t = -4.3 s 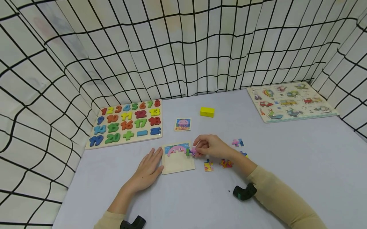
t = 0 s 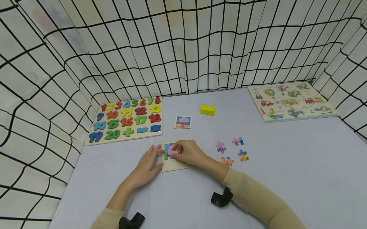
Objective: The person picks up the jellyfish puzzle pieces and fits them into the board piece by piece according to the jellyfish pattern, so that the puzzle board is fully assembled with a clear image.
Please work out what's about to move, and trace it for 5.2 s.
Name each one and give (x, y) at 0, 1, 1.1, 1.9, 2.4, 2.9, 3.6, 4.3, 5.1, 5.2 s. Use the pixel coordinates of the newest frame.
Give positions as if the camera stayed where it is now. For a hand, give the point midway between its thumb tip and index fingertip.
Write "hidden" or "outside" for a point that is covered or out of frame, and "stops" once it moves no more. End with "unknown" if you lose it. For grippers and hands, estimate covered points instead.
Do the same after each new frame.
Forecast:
right hand: (165, 153) (167, 152) (171, 151) (194, 142) (201, 143) (210, 145) (209, 145) (210, 148) (205, 147) (205, 146)

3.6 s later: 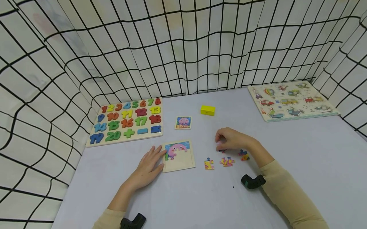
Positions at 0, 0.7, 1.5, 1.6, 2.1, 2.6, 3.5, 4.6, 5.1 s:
pink and purple jigsaw piece: (221, 147) (220, 146) (215, 150) (215, 150) (210, 150) (203, 152) (182, 155) (177, 155) (177, 155)
right hand: (210, 145) (210, 148) (205, 147) (205, 146) (203, 146) (197, 148) (178, 151) (172, 151) (169, 154)

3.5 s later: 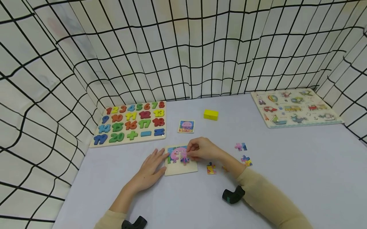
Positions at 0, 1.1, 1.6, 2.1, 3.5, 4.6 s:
right hand: (181, 154) (175, 154) (172, 157) (172, 157) (212, 143) (232, 147)

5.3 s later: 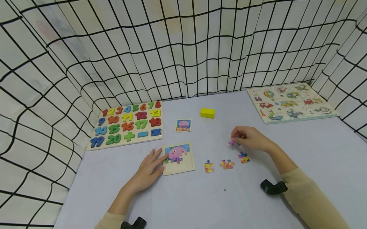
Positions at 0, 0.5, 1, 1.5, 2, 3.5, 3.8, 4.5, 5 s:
pink and blue jigsaw piece: (235, 142) (222, 142) (206, 147) (194, 154) (187, 156) stops
right hand: (225, 140) (213, 138) (198, 143) (187, 150) (180, 152) (176, 154) (177, 153) (189, 159) (202, 168)

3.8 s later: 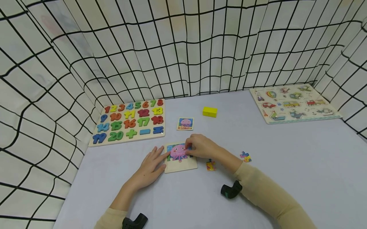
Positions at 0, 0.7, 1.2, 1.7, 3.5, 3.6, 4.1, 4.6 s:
yellow corner jigsaw piece: (210, 165) (210, 165) (210, 165) (210, 166) (206, 166) (204, 165) (197, 161) (189, 159)
right hand: (179, 152) (191, 158) (204, 167) (203, 167) (196, 165) (195, 164) (188, 157) (181, 156)

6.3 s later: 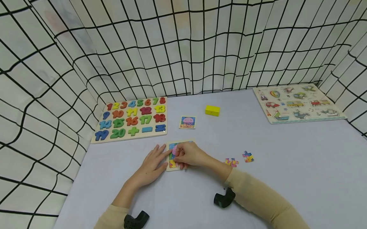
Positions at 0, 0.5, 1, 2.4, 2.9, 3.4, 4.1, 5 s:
right hand: (168, 159) (170, 158) (170, 159) (171, 158) (182, 160) (203, 156) (218, 155) (221, 163)

